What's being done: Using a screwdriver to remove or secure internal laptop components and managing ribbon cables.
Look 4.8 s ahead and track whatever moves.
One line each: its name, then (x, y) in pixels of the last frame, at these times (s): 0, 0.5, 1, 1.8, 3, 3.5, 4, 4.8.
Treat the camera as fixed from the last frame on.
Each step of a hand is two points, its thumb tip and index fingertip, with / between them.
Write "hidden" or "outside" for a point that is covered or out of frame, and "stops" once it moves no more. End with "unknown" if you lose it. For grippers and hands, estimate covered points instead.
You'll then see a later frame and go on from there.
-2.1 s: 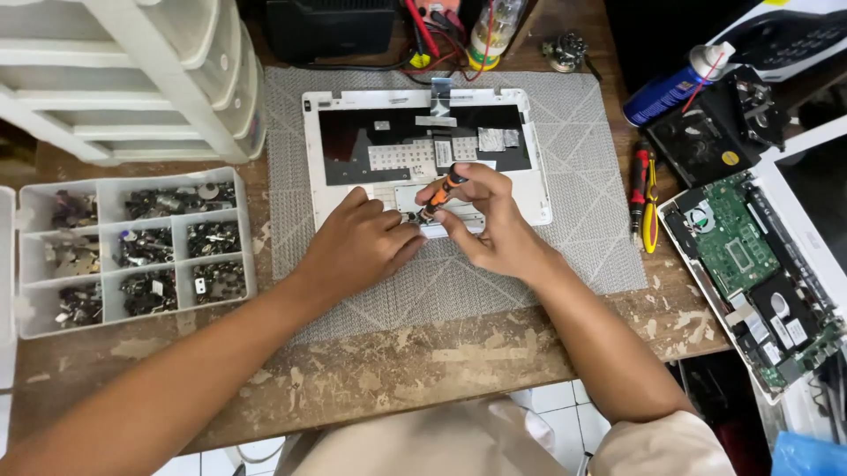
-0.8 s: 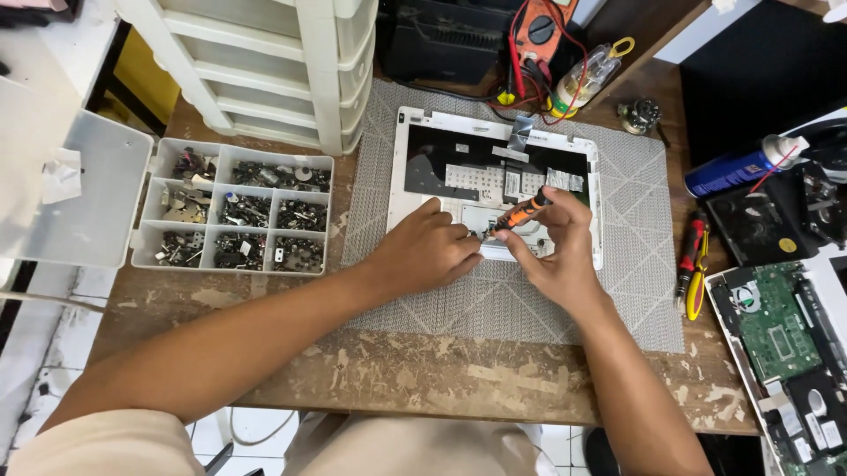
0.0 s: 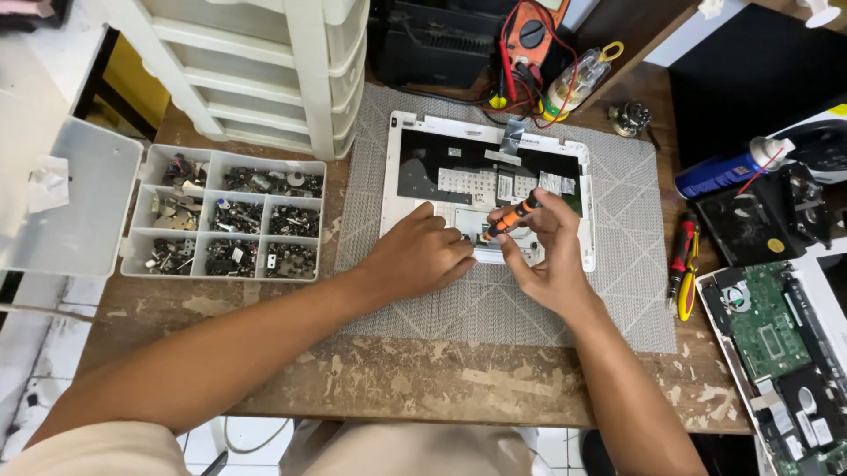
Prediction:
right hand: (502, 237)/(536, 190) (500, 237)/(532, 190) (496, 242)/(524, 195) (497, 239)/(526, 192) (502, 240)/(531, 197) (493, 240)/(528, 194) (497, 237)/(527, 196) (496, 239)/(524, 203)

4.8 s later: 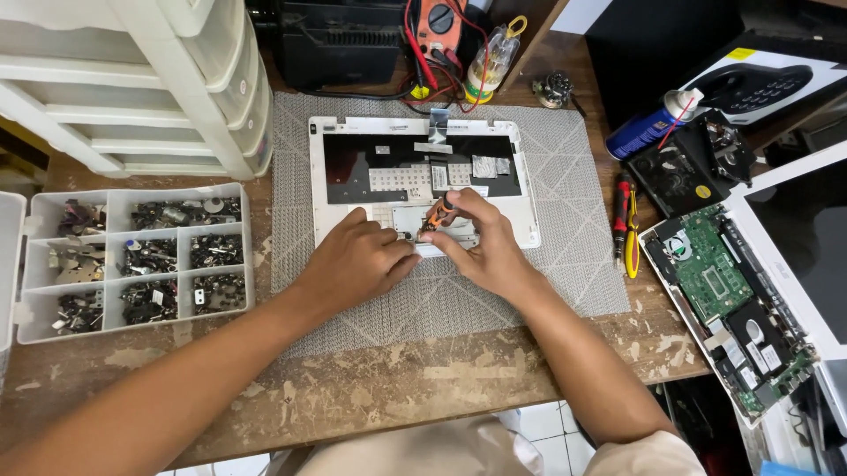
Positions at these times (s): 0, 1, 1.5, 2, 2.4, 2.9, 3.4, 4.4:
orange and black precision screwdriver: (438, 216) (440, 212) (441, 214) (437, 217) (441, 214) (459, 194) (468, 188) (478, 183)
left hand: (410, 259)/(406, 258) (411, 258)/(409, 256) (412, 258)/(406, 259) (411, 258)/(405, 259) (411, 258)/(406, 258) (404, 231)/(405, 226) (410, 242)/(413, 229) (394, 209)/(405, 204)
right hand: (431, 233)/(448, 193) (435, 231)/(453, 185) (431, 234)/(453, 187) (435, 237)/(453, 199) (435, 233)/(454, 194) (462, 214)/(497, 164) (465, 201)/(516, 145) (469, 202)/(522, 147)

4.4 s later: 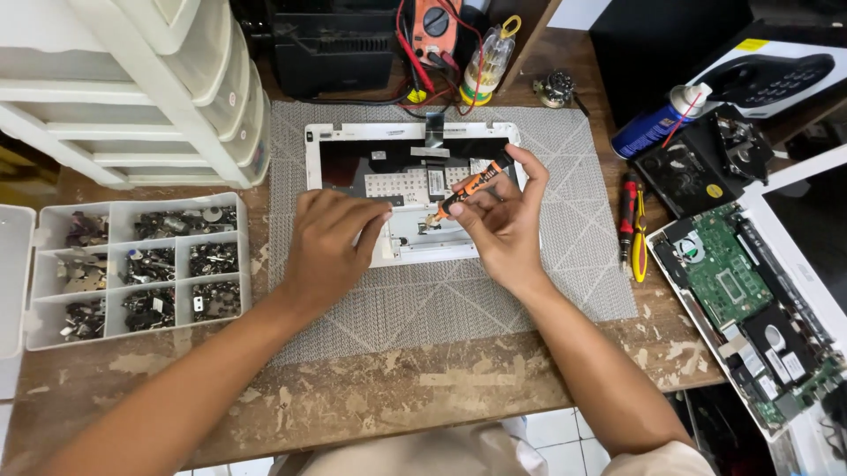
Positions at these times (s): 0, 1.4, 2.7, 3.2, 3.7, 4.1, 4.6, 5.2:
left hand: (383, 215)/(393, 211) (364, 199)/(373, 197) (385, 194)/(380, 196) (382, 207)/(384, 207) (375, 206)/(377, 204) (389, 207)/(391, 204) (392, 202)/(392, 201) (380, 204)/(382, 202)

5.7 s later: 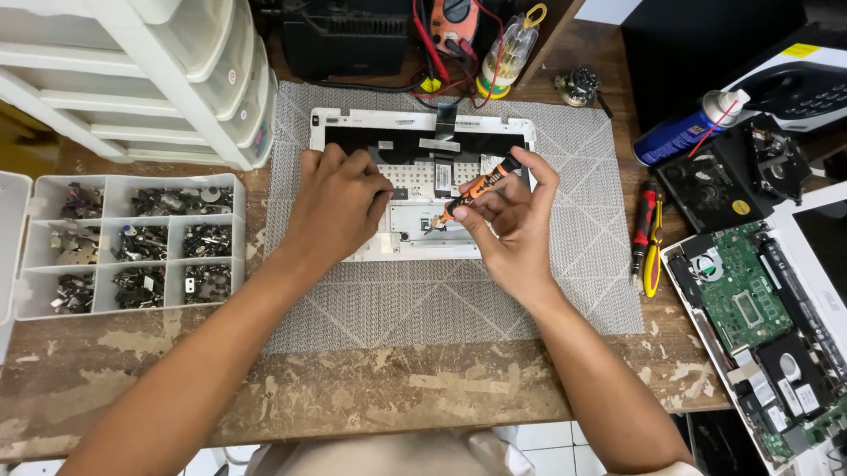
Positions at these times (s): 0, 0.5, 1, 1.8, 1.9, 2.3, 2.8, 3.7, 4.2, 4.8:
orange and black precision screwdriver: (479, 188) (481, 187) (497, 180) (510, 182) (509, 184) (493, 194) stops
left hand: (382, 195)/(382, 196) (375, 189)/(378, 190) (413, 263)/(414, 218) (426, 263)/(421, 247) (426, 263)/(422, 247) (382, 225)/(395, 193) (376, 226)/(387, 196) (378, 228)/(392, 200) (377, 227)/(394, 195) (376, 221)/(395, 189)
right hand: (466, 210)/(520, 154) (468, 209)/(525, 153) (482, 197)/(544, 143) (489, 198)/(544, 149) (489, 199)/(540, 150) (477, 207)/(523, 159) stops

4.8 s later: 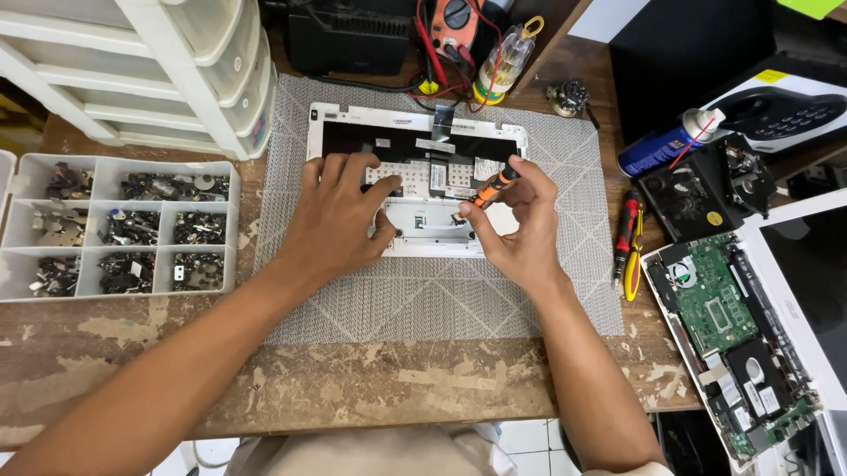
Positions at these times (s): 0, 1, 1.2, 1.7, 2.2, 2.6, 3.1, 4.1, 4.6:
left hand: (373, 216)/(393, 185) (407, 231)/(412, 202) (410, 234)/(412, 202) (414, 256)/(418, 227) (421, 260)/(424, 243) (473, 355)/(462, 345) (428, 257)/(428, 242) (430, 247)/(432, 240) (431, 243)/(429, 239)
right hand: (471, 205)/(516, 161) (468, 207)/(512, 162) (467, 209)/(509, 162) (463, 211)/(502, 165) (466, 211)/(505, 166) (457, 213)/(500, 168) (494, 211)/(542, 161) (494, 217)/(540, 175) (493, 219)/(537, 176)

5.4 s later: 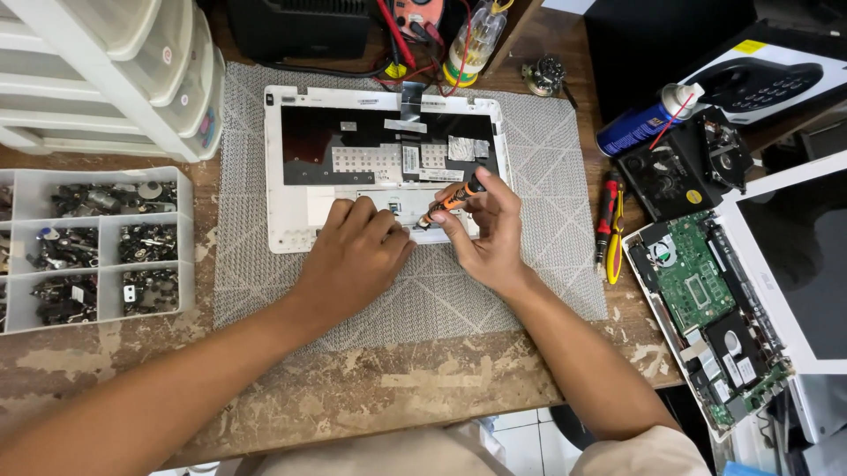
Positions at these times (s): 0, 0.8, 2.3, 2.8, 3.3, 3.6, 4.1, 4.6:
orange and black precision screwdriver: (450, 202) (436, 210) (444, 209) (441, 206) (443, 204) (440, 203) (439, 207) (430, 213)
right hand: (446, 215)/(485, 172) (412, 224)/(450, 183) (428, 227)/(443, 186) (427, 224)/(443, 181) (436, 226)/(451, 183) (428, 220)/(455, 179) (426, 221)/(454, 183) (425, 228)/(438, 192)

